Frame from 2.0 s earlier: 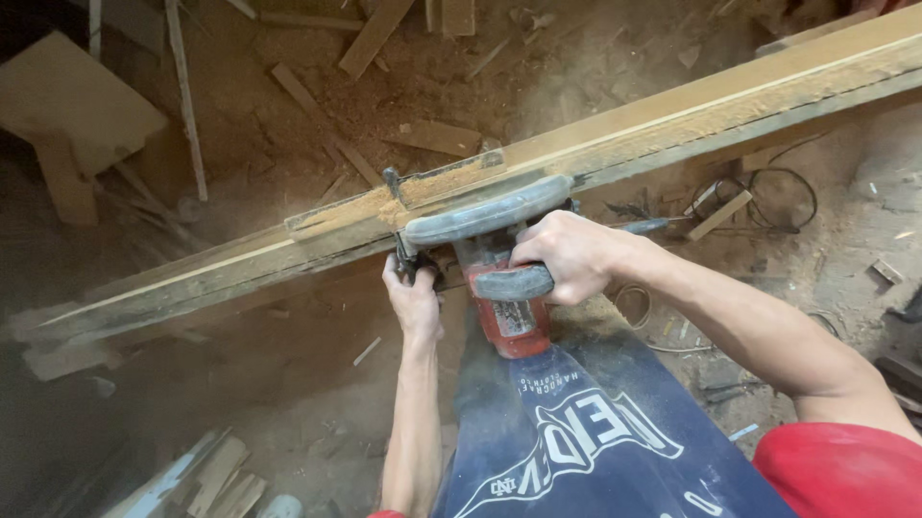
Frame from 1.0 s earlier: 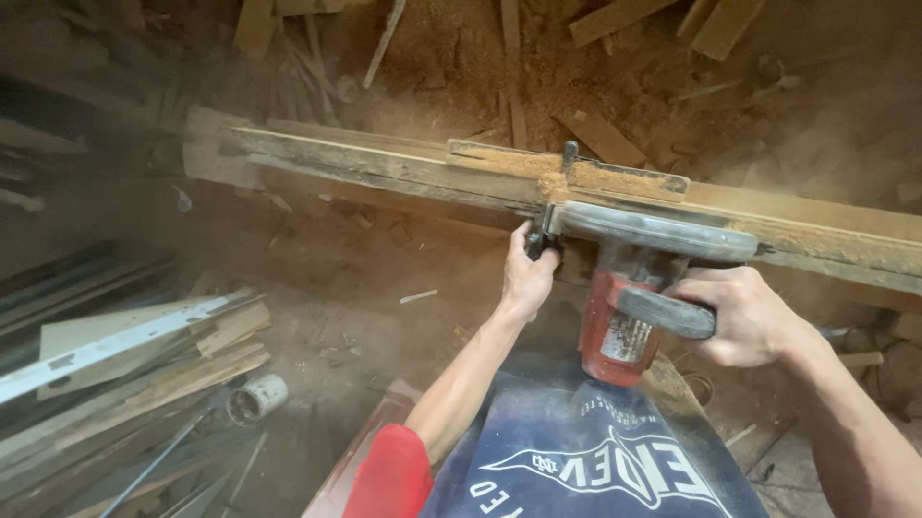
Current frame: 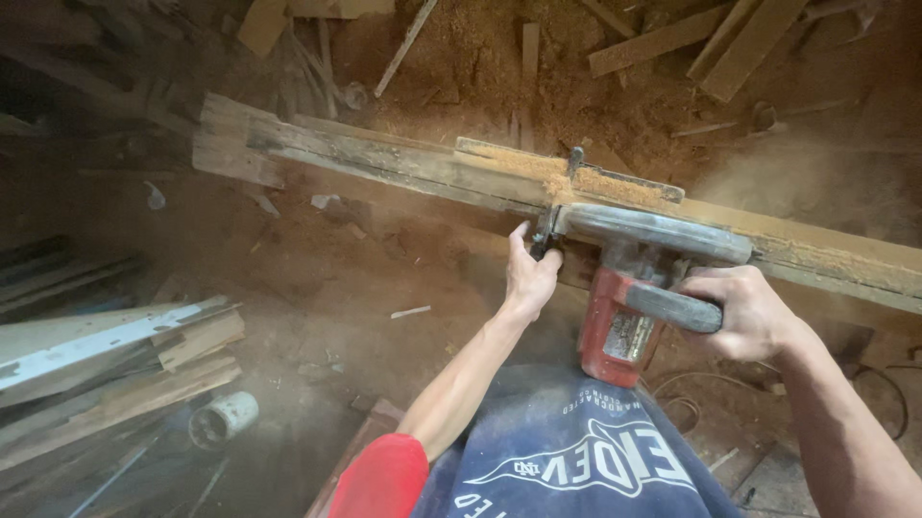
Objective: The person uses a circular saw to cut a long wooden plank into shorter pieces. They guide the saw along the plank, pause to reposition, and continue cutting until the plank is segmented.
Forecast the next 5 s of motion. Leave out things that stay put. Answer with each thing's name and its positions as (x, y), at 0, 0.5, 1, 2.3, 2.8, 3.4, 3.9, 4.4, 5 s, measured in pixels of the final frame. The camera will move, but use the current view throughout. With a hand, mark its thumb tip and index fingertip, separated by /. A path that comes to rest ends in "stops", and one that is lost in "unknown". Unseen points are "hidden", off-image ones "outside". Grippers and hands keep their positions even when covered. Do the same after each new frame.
red and grey circular saw: (634, 270) (587, 267) (541, 255) (490, 232) (491, 231) (463, 238) (431, 230) (389, 215) (356, 203)
left hand: (555, 254)/(526, 224) (511, 249)/(491, 223) (476, 236)/(459, 213) (430, 219)/(418, 194) (433, 215)/(418, 194) (410, 222)/(397, 203) (383, 216)/(374, 198) (345, 201)/(333, 187) (317, 184)/(303, 176)
right hand: (692, 331)/(676, 299) (639, 325)/(624, 295) (580, 305)/(570, 285) (511, 287)/(511, 260) (522, 282)/(511, 254) (479, 286)/(471, 257) (436, 269)/(426, 248) (387, 256)/(381, 235) (351, 240)/(348, 223)

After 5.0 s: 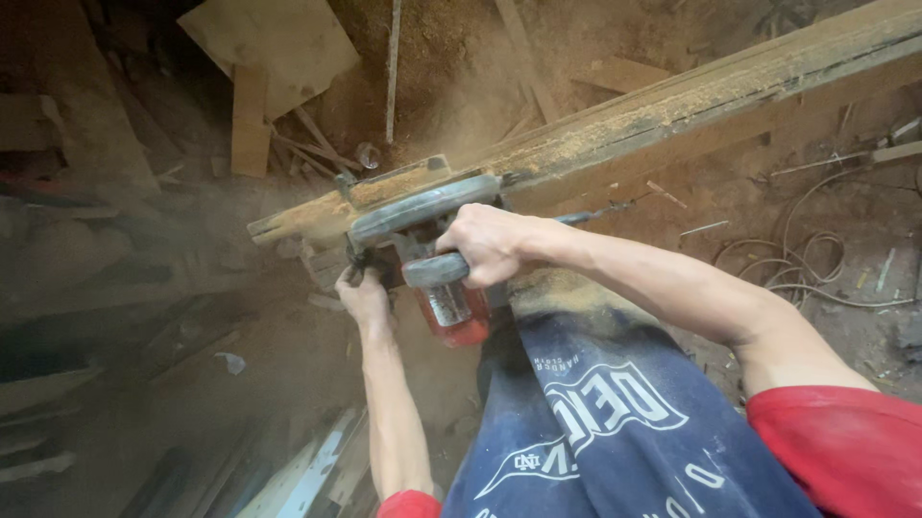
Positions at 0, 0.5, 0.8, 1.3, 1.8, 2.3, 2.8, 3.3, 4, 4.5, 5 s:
red and grey circular saw: (429, 249) (390, 259) (393, 261) (519, 232) (778, 325) (852, 369) outside outside outside outside outside
long pale blue painted plank: (663, 122) (663, 122) (663, 122) (663, 122) (618, 97) (623, 158) (621, 199) (653, 206) (705, 219) (738, 222) (763, 165)
left hand: (372, 258)/(352, 260) (341, 265)/(320, 272) (338, 271)/(312, 273) (407, 217)/(379, 182) (434, 201)/(387, 165) (437, 273)/(434, 280) (508, 352)/(516, 369) (669, 337)/(639, 306) (785, 384)/(757, 384) outside/(889, 388) outside
right hand: (470, 277)/(454, 265) (430, 293)/(400, 276) (444, 290)/(415, 275) (559, 308)/(552, 274) (750, 382)/(771, 364) (823, 416)/(834, 411) (902, 432)/outside outside outside outside outside

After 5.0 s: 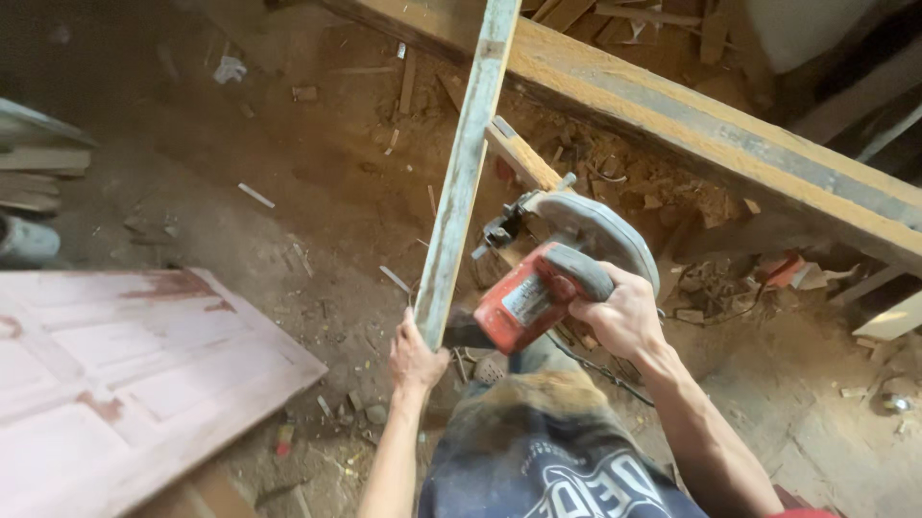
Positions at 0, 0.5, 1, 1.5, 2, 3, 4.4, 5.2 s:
red and grey circular saw: (565, 266) (757, 348) outside outside outside outside outside outside
long pale blue painted plank: (461, 187) (555, 266) (702, 250) (820, 233) outside outside outside outside
left hand: (439, 349)/(404, 307) (554, 363)/(501, 320) (730, 360)/(664, 343) (813, 311)/(755, 311) outside/(870, 360) outside outside outside
right hand: (572, 304)/(571, 277) (771, 388)/(764, 364) outside outside outside outside outside outside

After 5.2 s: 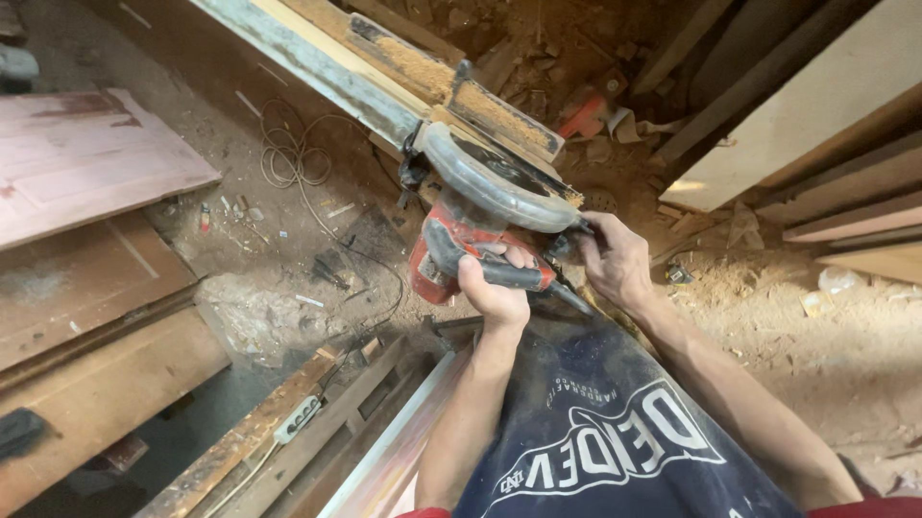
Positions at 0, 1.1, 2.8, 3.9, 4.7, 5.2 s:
red and grey circular saw: (478, 201) (459, 222) (483, 178) (611, 314) (616, 329) (599, 298)
left hand: (462, 262)/(497, 250) (373, 272)/(433, 260) (471, 173)/(508, 184) (424, 237)/(437, 238) (542, 262)/(511, 216) (537, 257)/(510, 199)
right hand: (579, 231)/(581, 211) (536, 270)/(563, 211) (542, 230)/(547, 201) (593, 382)/(610, 346) (624, 414)/(607, 355) (608, 395)/(589, 334)

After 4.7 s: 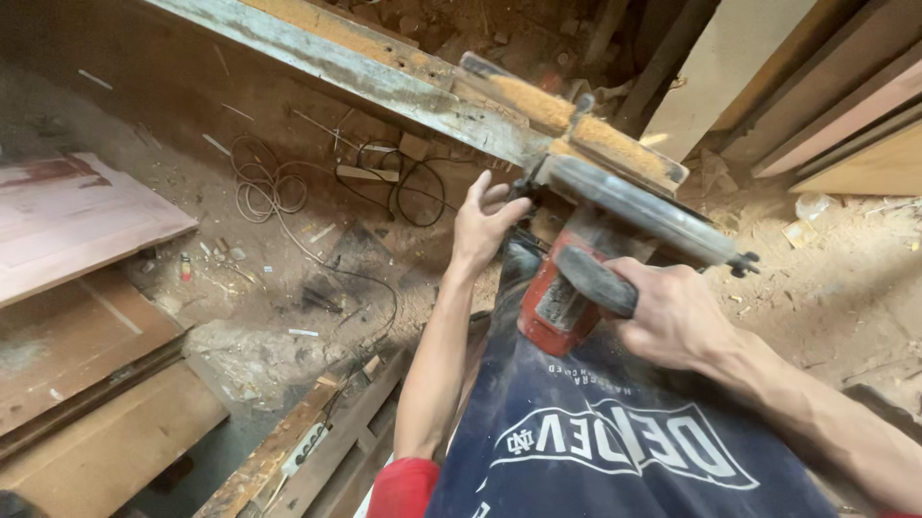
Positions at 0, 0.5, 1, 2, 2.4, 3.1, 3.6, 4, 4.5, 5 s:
red and grey circular saw: (605, 237) (584, 224) (571, 220) (534, 203) (534, 184) (519, 156) (500, 159) (478, 164) (455, 156) (430, 144)
left hand: (523, 203)/(485, 172) (518, 205)/(482, 155) (502, 200)/(479, 157) (476, 183)/(451, 143) (478, 170)/(444, 126) (470, 145)/(432, 103) (451, 139)/(431, 108) (430, 144)/(394, 101) (403, 138)/(386, 105) (382, 129)/(359, 93)
right hand: (630, 320)/(602, 266) (611, 307)/(581, 254) (586, 291)/(563, 248) (543, 266)/(524, 230) (531, 247)/(530, 214) (536, 214)/(531, 179) (495, 213)/(502, 188) (471, 216)/(469, 191) (442, 208)/(443, 183) (418, 197)/(418, 171)

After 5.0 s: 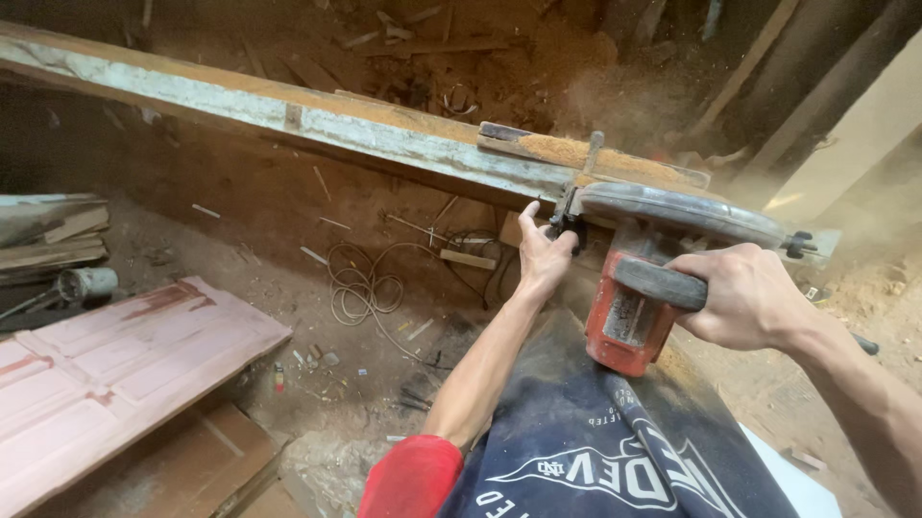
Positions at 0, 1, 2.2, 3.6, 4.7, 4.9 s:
red and grey circular saw: (651, 248) (603, 243) (602, 240) (557, 220) (499, 210) (489, 210)
left hand: (572, 235)/(531, 202) (527, 229)/(500, 194) (528, 228)/(492, 194) (496, 209)/(467, 181) (449, 199)/(432, 172) (439, 197)/(422, 173)
right hand: (678, 310)/(664, 280) (635, 310)/(621, 285) (615, 304)/(609, 273) (566, 273)/(563, 252) (509, 259)/(505, 235) (495, 257)/(489, 231)

